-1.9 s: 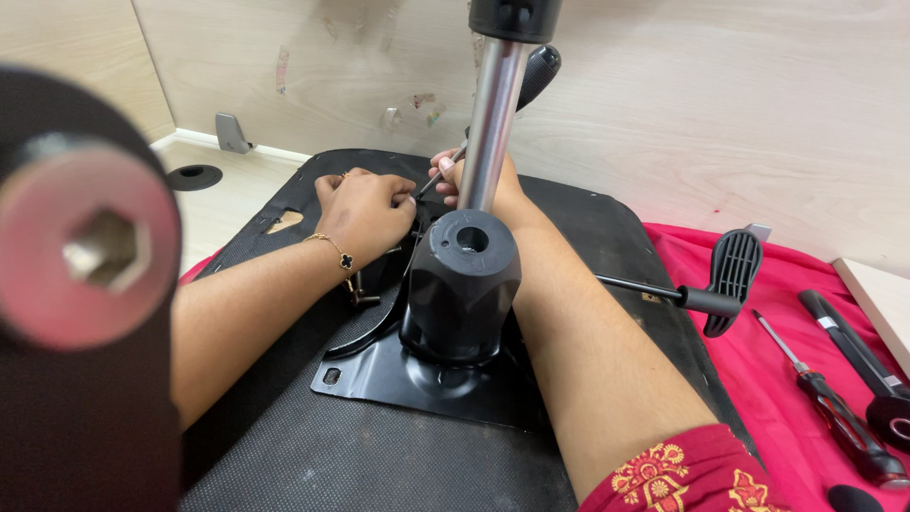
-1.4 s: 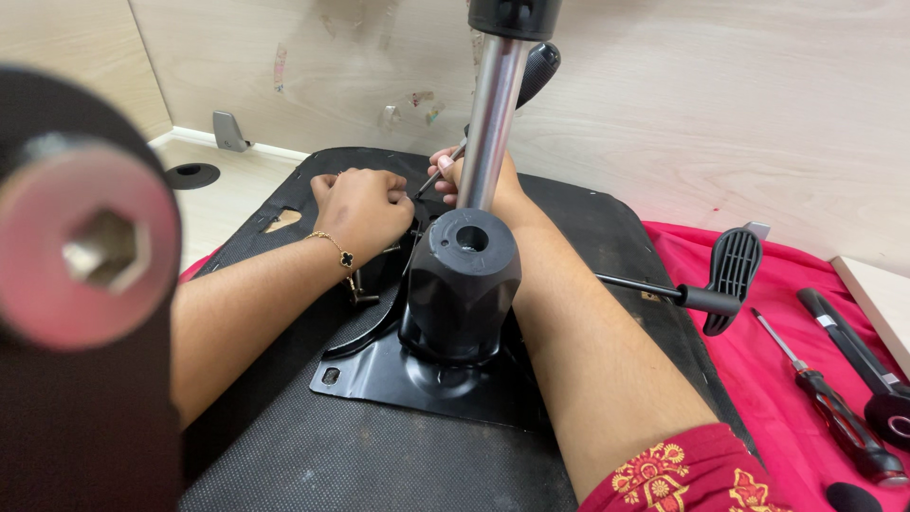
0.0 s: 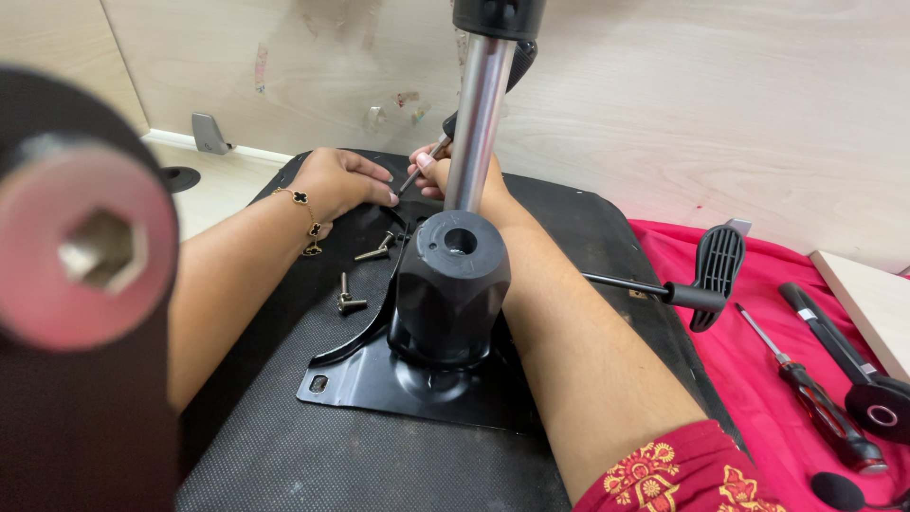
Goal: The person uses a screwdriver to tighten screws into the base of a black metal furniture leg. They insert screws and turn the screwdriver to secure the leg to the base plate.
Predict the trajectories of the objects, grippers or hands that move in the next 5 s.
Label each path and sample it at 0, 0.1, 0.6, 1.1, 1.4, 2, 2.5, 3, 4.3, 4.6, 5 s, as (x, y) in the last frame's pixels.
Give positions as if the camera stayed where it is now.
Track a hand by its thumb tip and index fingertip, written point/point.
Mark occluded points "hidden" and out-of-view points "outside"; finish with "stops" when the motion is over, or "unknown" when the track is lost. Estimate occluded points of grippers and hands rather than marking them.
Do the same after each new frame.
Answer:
black-handled screwdriver: (452, 128) (451, 121) (436, 109) (426, 110) (417, 105) (419, 108) (410, 106) (418, 104) (426, 113) stops
left hand: (389, 203)/(385, 183) (378, 200)/(384, 179) (375, 192)/(381, 178) (399, 188)/(393, 170) (399, 181)/(389, 170) (408, 177)/(395, 162) (401, 174)/(393, 170) (406, 174)/(398, 166) (400, 178)/(406, 175) (399, 180)/(387, 179) (398, 181)/(391, 179)
right hand: (419, 154)/(415, 158) (418, 150)/(415, 153) (404, 153)/(406, 152) (392, 155)/(410, 159) (394, 143)/(398, 133) (391, 149)/(413, 147) (396, 149)/(400, 136) (395, 145)/(402, 137) (396, 150)/(413, 143) (395, 149)/(409, 140) (394, 161)/(402, 147)

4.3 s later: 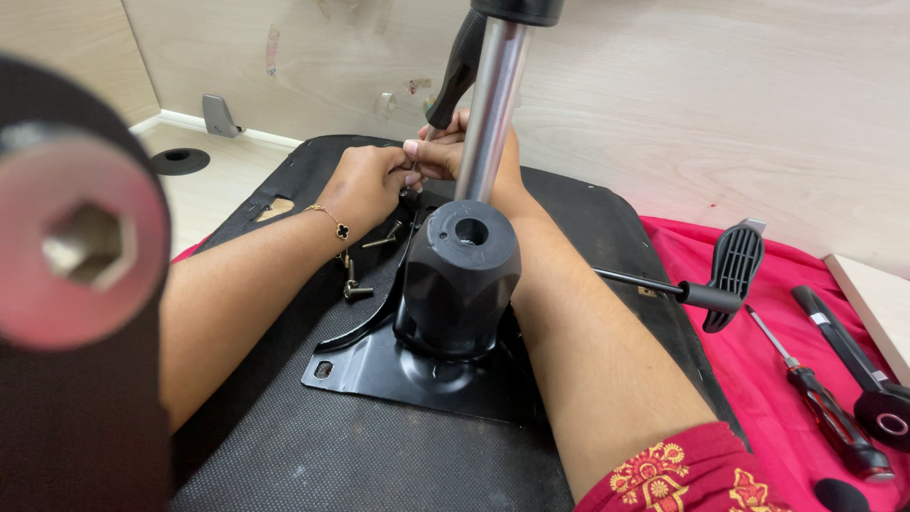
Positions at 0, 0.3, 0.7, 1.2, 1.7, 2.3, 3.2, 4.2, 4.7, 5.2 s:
black-handled screwdriver: (442, 105) (442, 104) (443, 108) (450, 110) (451, 111) (452, 114) (436, 105) (434, 106) (414, 89) (404, 84)
left hand: (414, 171)/(420, 167) (412, 173)/(400, 171) (410, 173)/(404, 172) (419, 185)/(408, 169) (408, 179)/(404, 170) (414, 179)/(414, 166) (413, 176)/(407, 165) stops
right hand: (411, 142)/(428, 135) (410, 141)/(424, 132) (409, 152)/(417, 139) (409, 149)/(427, 137) (409, 152)/(420, 144) (406, 149)/(434, 151) (406, 144)/(422, 142) (406, 148)/(419, 136) (402, 151)/(409, 131) (406, 151)/(407, 139)

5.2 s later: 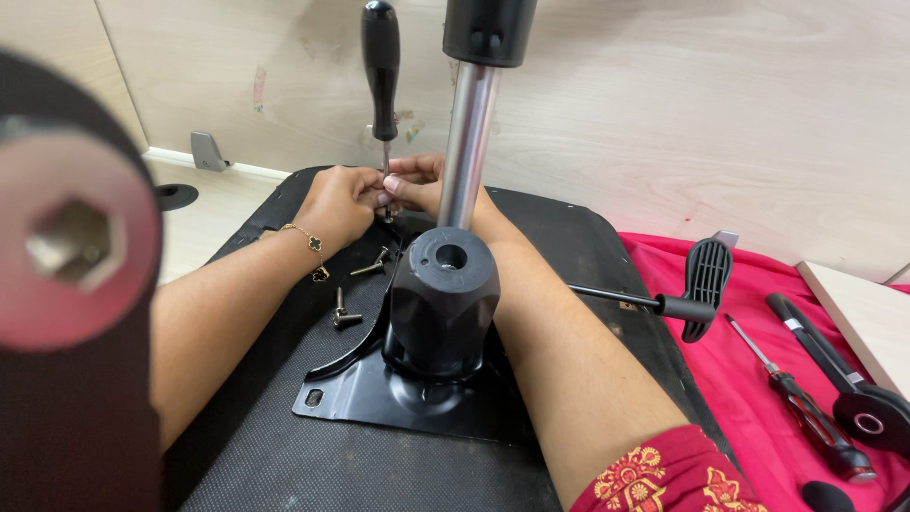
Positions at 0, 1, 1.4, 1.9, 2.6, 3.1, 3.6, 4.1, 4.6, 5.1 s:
left hand: (383, 193)/(389, 190) (392, 184)/(388, 161) (394, 171)/(390, 162) (389, 173)/(387, 173) (386, 174)/(399, 163) (391, 178)/(392, 169) (390, 181)/(387, 180) stops
right hand: (388, 179)/(389, 167) (393, 157)/(395, 151) (399, 153)/(401, 164) (388, 169)/(382, 151) (388, 162)/(385, 150) (386, 159)/(381, 152) (382, 160)/(379, 154) (381, 166)/(385, 163) (387, 168)/(385, 164) (379, 163)/(376, 159)

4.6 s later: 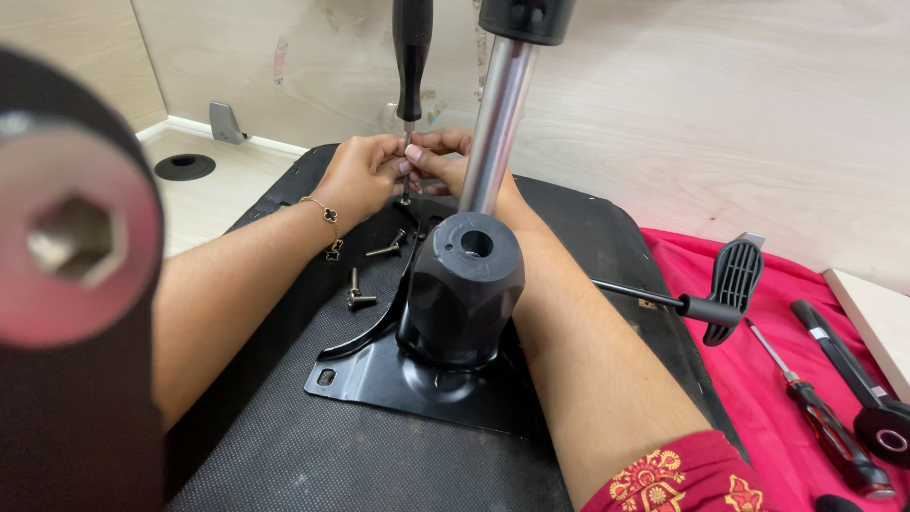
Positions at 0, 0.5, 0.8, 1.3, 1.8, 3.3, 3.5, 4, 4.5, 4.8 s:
black-handled screwdriver: (409, 94) (421, 102) (423, 107) (420, 108) (422, 107) (407, 100) (413, 98) (436, 103) stops
left hand: (412, 164)/(420, 165) (414, 164)/(415, 161) (420, 170)/(410, 159) (415, 167)/(407, 161) (410, 164)/(412, 165) (408, 160)/(418, 162) (410, 164)/(415, 167) (414, 169)/(419, 173) (419, 171)/(413, 147) (419, 173)/(415, 143)

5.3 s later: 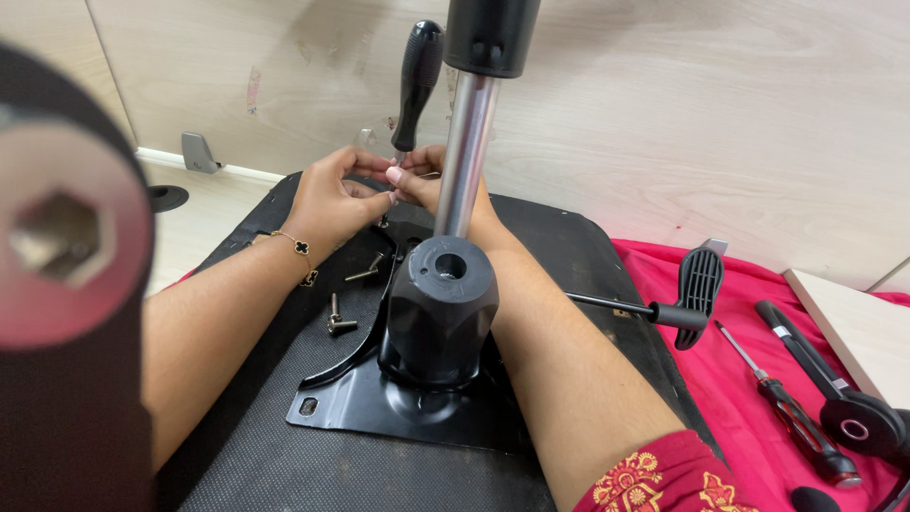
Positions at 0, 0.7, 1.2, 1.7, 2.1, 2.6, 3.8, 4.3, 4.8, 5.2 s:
black-handled screwdriver: (407, 125) (379, 118) (361, 116) (376, 117) (357, 118) (377, 109) (342, 136) (387, 123) (402, 123) (400, 126)
left hand: (390, 196)/(386, 167) (397, 165)/(381, 159) (383, 125)/(377, 122) (365, 101)/(387, 144) (334, 91)/(371, 137) (378, 122)/(391, 126) (369, 136)/(368, 184) (379, 138)/(398, 173) (388, 178)/(398, 160) (395, 182)/(394, 171)
right hand: (393, 171)/(404, 163) (417, 176)/(421, 147) (430, 180)/(429, 155) (431, 176)/(429, 156) (431, 175)/(428, 158) (431, 177)/(425, 161) (423, 188)/(419, 170) (392, 163)/(399, 150) (393, 153)/(401, 155) (390, 154)/(387, 161)

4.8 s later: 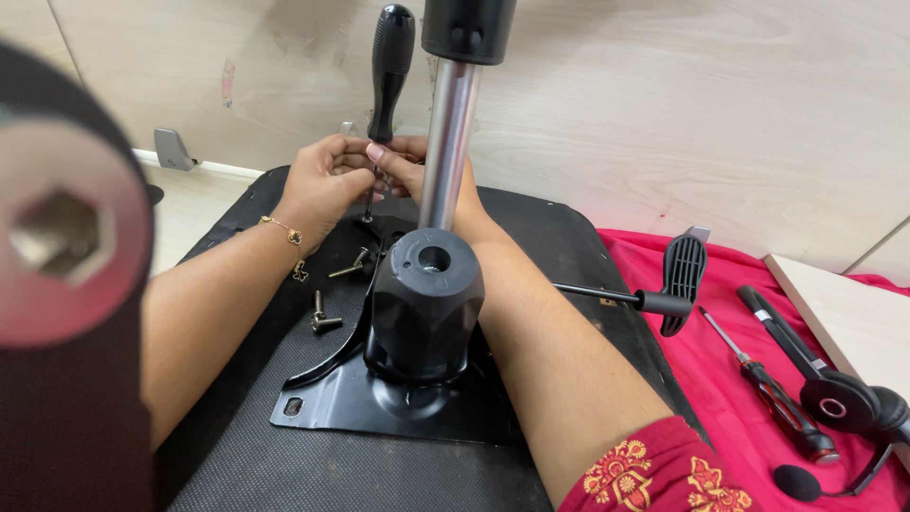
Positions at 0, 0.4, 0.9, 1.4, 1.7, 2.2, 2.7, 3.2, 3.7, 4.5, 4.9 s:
left hand: (369, 173)/(378, 154) (376, 176)/(375, 166) (370, 174)/(376, 161) (370, 173)/(383, 165) (374, 177)/(386, 173) (380, 179)/(390, 172) (387, 195)/(381, 185) (385, 194)/(383, 189) (379, 189)/(380, 186) (381, 185)/(385, 187) (383, 191)/(378, 182)
right hand: (373, 147)/(382, 149) (370, 148)/(367, 156) (373, 166)/(368, 155) (369, 158)/(362, 147) (369, 162)/(363, 151) (374, 148)/(390, 106) (372, 136)/(387, 121) (364, 144)/(398, 135) (366, 150)/(377, 113) (370, 148)/(383, 109) (362, 153)/(374, 127)

